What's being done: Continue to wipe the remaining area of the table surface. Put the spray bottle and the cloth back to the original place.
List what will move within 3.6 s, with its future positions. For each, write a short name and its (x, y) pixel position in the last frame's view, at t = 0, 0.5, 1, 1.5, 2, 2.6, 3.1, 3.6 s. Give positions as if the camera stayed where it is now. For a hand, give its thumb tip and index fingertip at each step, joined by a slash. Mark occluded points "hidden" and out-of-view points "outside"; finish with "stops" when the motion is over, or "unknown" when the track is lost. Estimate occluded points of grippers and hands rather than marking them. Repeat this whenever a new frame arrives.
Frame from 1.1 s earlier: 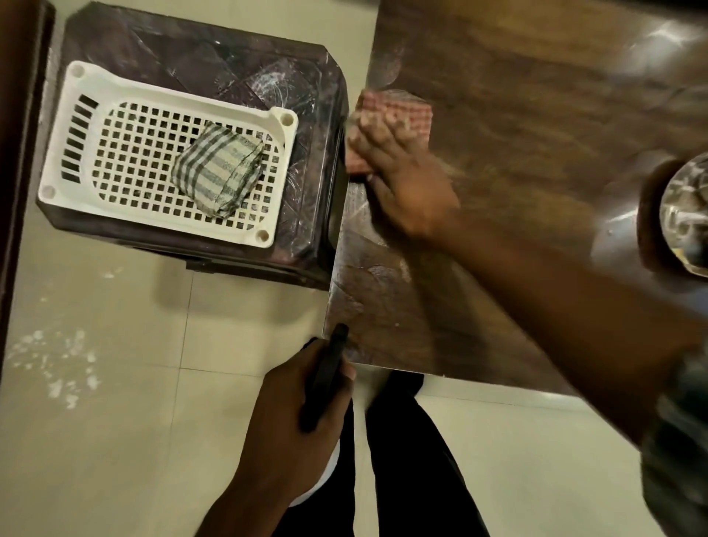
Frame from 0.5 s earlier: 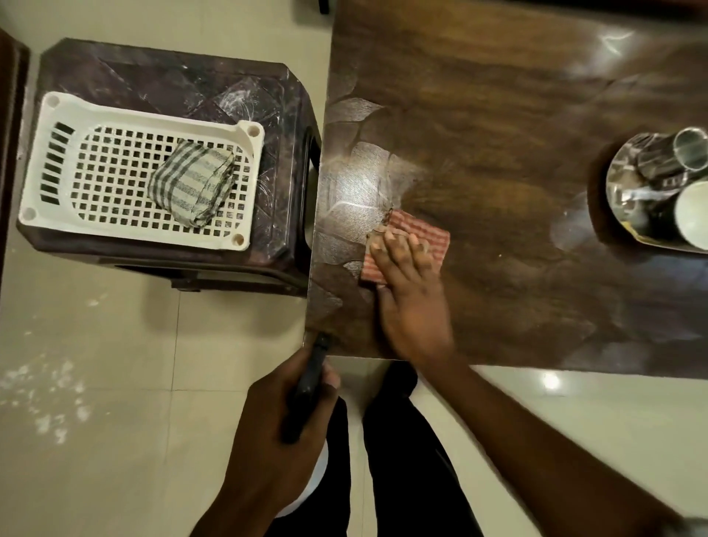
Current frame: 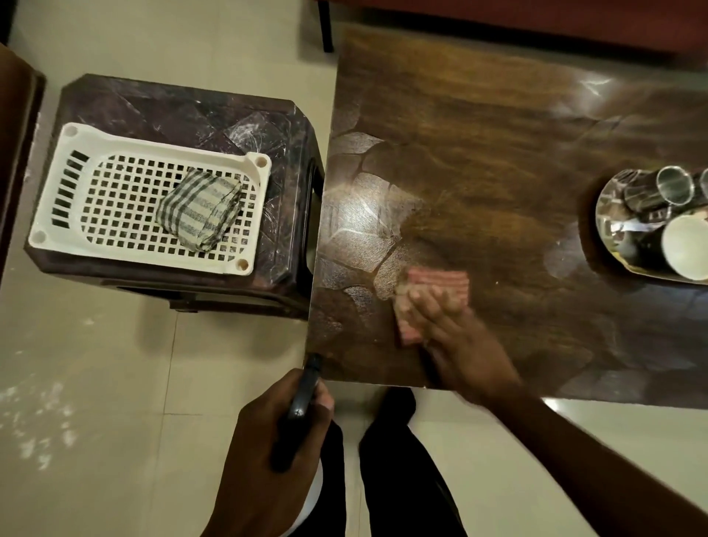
red checked cloth: (433, 304) (358, 297) (517, 453) outside hidden outside (153, 192) (176, 203)
white spray bottle with black trigger: (297, 454) (289, 466) hidden hidden hidden hidden outside (39, 151)
right hand: (432, 332)/(417, 292) (345, 335)/(326, 295) (573, 441)/(535, 392) outside unknown

